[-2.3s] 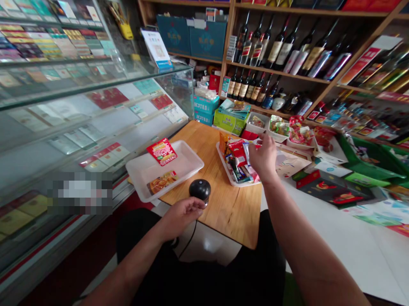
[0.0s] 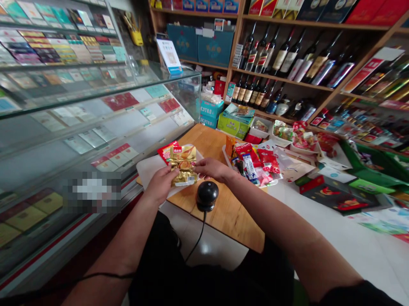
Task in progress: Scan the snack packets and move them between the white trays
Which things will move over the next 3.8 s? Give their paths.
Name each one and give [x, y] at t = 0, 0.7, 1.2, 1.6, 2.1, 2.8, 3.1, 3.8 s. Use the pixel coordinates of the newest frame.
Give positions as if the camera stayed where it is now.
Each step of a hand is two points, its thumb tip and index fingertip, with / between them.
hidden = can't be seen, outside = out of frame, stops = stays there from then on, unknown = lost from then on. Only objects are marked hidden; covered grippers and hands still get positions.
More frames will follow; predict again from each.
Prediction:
gold snack packet: [183, 165] [204, 162] [206, 168] [205, 169] [218, 158] [265, 150] [265, 157] [250, 161]
left hand: [182, 169]/[184, 167] [202, 169]/[202, 167] [204, 173]/[204, 172] [202, 173]/[202, 171] [214, 165]/[211, 163] [251, 163]/[248, 157] [250, 170]/[245, 164] [258, 178]/[253, 170]
right hand: [191, 170]/[194, 173] [214, 167]/[215, 174] [216, 174]/[215, 178] [215, 174]/[212, 177] [231, 164]/[233, 170] [278, 159]/[275, 164] [275, 164]/[270, 168] [256, 173]/[256, 176]

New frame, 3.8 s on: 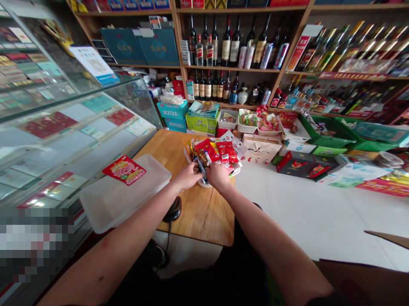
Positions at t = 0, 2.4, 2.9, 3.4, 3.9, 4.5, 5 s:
slim green and blue snack packet: hidden [142, 190] [141, 183] [144, 183] [149, 188] [153, 188] [155, 188]
left hand: [207, 175]/[204, 167] [145, 191]/[143, 195] [136, 187]/[135, 189] [136, 185]/[137, 183] [143, 190]/[143, 188] [144, 192]/[146, 189] [146, 192]/[148, 189]
right hand: [208, 169]/[210, 172] [144, 184]/[145, 183] [147, 177]/[147, 175] [154, 180]/[152, 179] [160, 185]/[157, 184] [164, 184]/[161, 183] [166, 184]/[163, 184]

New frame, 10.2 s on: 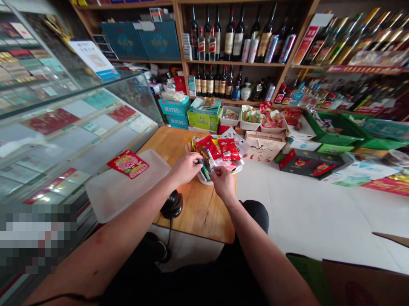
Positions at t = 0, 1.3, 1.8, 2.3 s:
left hand: [202, 165]/[205, 161] [127, 173]/[120, 169] [118, 171]/[112, 170] [113, 169]/[116, 165]
right hand: [213, 174]/[213, 170] [162, 173]/[162, 173] [144, 170]/[142, 169] [135, 164]/[136, 163]

